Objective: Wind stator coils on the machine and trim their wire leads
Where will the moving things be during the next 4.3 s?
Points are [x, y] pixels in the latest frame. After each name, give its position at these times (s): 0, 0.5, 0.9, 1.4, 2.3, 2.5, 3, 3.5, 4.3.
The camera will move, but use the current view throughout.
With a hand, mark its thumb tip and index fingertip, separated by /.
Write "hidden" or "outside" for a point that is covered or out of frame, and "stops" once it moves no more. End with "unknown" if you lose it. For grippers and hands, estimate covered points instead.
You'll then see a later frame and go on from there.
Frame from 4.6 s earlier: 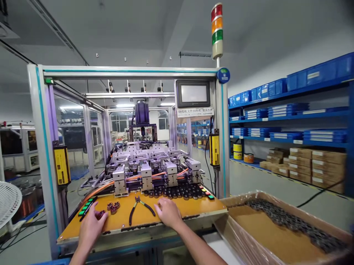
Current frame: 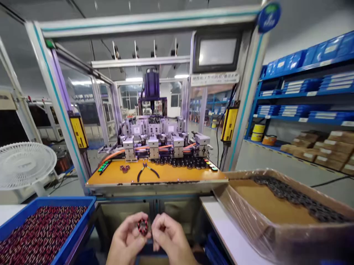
red-wound stator coil: [143, 227] [144, 228] [146, 234] [148, 238] [148, 245] [150, 246] [149, 248] [148, 246] [146, 246]
left hand: [144, 234]/[142, 217] [147, 236]/[145, 218] [149, 246]/[148, 224] [151, 249]/[149, 228] [150, 261]/[149, 234] [152, 262]/[151, 237] [151, 260]/[151, 238] [151, 261]/[150, 236] [149, 262]/[148, 238]
right hand: [154, 230]/[156, 239] [160, 229]/[162, 232] [151, 227]/[157, 242] [152, 239]/[160, 248] [153, 232]/[161, 239] [153, 247]/[159, 246] [154, 241]/[157, 252] [150, 241]/[156, 249] [156, 245]/[160, 243]

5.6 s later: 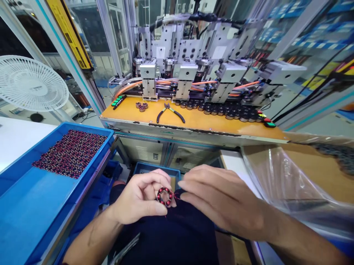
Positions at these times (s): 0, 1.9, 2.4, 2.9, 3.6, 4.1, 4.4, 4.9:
red-wound stator coil: [165, 196] [172, 197] [167, 198] [158, 187] [162, 179] [164, 181] [161, 176] [161, 178]
left hand: [169, 219]/[172, 197] [166, 206]/[170, 192] [155, 217]/[165, 193] [157, 223]/[150, 194] [161, 189]/[162, 176] [165, 190]/[156, 181] [163, 186]/[160, 176] [164, 190]/[159, 181]
right hand: [188, 196]/[183, 192] [182, 200]/[180, 200] unknown

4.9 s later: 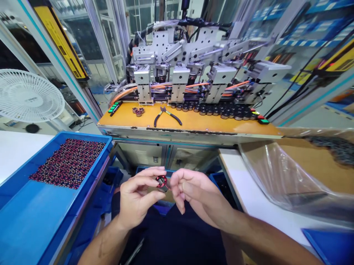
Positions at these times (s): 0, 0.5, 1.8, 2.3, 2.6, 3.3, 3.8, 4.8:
red-wound stator coil: [161, 183] [171, 181] [158, 183] [132, 182] [124, 180] [141, 174] [143, 178] [141, 180]
black and green cutting pliers: [165, 115] [165, 115] [165, 115] [158, 118] [165, 119] [175, 200] [172, 197] [180, 202]
left hand: [166, 195]/[159, 186] [144, 175]/[144, 171] [160, 191]/[161, 183] [133, 188]/[130, 181] [126, 187]/[127, 182] [142, 181]/[144, 174] [144, 186]/[146, 178] [143, 190]/[130, 181]
right hand: [175, 186]/[169, 188] [168, 186]/[169, 178] [171, 180]/[173, 193] [145, 121]/[160, 106] [167, 130]/[168, 120] [181, 221]/[162, 189] [177, 214]/[158, 187] [190, 223]/[173, 191]

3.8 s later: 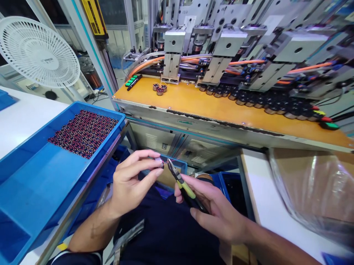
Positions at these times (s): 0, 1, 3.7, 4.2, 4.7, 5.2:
red-wound stator coil: [159, 163] [158, 165] [79, 175] [89, 165] hidden hidden
black and green cutting pliers: [185, 188] [195, 196] hidden hidden [191, 96] [191, 97]
left hand: [159, 172]/[164, 164] [157, 176]/[147, 165] [83, 178]/[85, 174] [92, 172]/[92, 161] [95, 136]/[94, 125] [161, 95]/[153, 83]
right hand: [191, 208]/[174, 176] [205, 221]/[195, 185] unknown

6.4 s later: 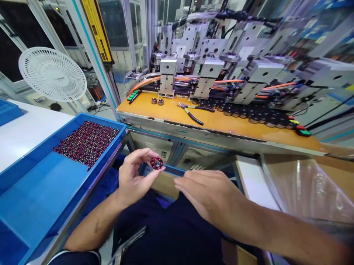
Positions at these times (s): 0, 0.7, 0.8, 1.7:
red-wound stator coil: [157, 163] [158, 170] [158, 171] [161, 168]
left hand: [161, 169]/[149, 149] [161, 176]/[153, 158] [160, 176]/[154, 159] [169, 176]/[154, 151]
right hand: [183, 186]/[179, 193] [175, 188]/[174, 193] [181, 197]/[171, 191] [177, 212]/[170, 210]

